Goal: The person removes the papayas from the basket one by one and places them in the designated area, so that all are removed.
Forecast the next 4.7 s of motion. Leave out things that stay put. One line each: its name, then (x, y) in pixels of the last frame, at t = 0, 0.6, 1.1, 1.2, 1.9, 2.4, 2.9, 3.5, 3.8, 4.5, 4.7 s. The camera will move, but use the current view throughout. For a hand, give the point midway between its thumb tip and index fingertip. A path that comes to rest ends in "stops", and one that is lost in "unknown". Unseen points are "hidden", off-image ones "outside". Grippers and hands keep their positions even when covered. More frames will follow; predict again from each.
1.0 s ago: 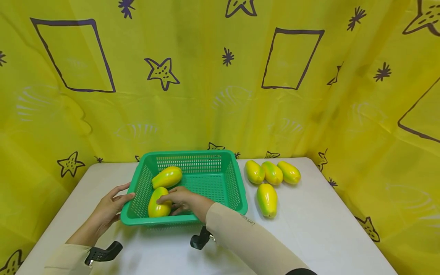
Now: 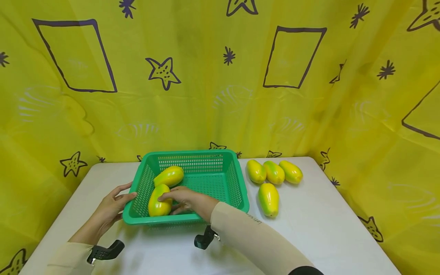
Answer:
yellow-green papaya: (159, 202) (168, 197) (178, 194) (181, 194) (207, 189) (225, 189) (239, 187) (259, 182) (267, 186) (280, 192) (284, 193)
right hand: (162, 200) (173, 190) (184, 188) (186, 187) (213, 182) (232, 181) (246, 178) (267, 177) (276, 180) (290, 187) (293, 188)

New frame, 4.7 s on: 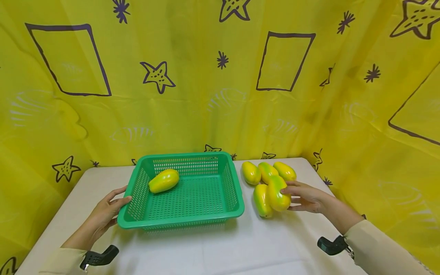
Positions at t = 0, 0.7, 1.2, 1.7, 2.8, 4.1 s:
yellow-green papaya: (278, 194) (285, 196) (288, 196) (294, 196) (296, 202) (289, 203)
right hand: (287, 189) (294, 191) (297, 191) (302, 192) (304, 197) (298, 199)

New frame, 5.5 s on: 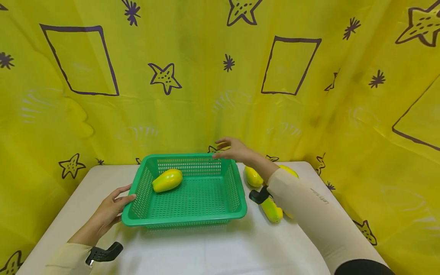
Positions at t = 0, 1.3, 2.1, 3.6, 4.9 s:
yellow-green papaya: (168, 181) (166, 181) (166, 181) (175, 179) (212, 179)
right hand: (217, 149) (170, 177) (171, 179) (181, 177) (219, 177)

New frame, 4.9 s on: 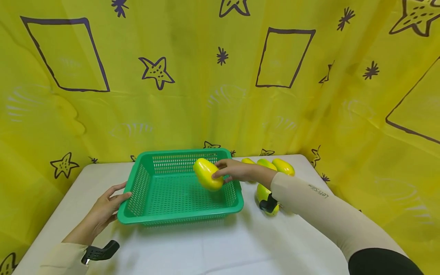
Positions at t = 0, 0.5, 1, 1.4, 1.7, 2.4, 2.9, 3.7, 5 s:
yellow-green papaya: (208, 175) (224, 173) (239, 173) (253, 173) (266, 173) (290, 171) (298, 173) (302, 182) (302, 195)
right hand: (215, 173) (230, 170) (245, 171) (260, 170) (273, 170) (298, 168) (306, 170) (309, 180) (309, 191)

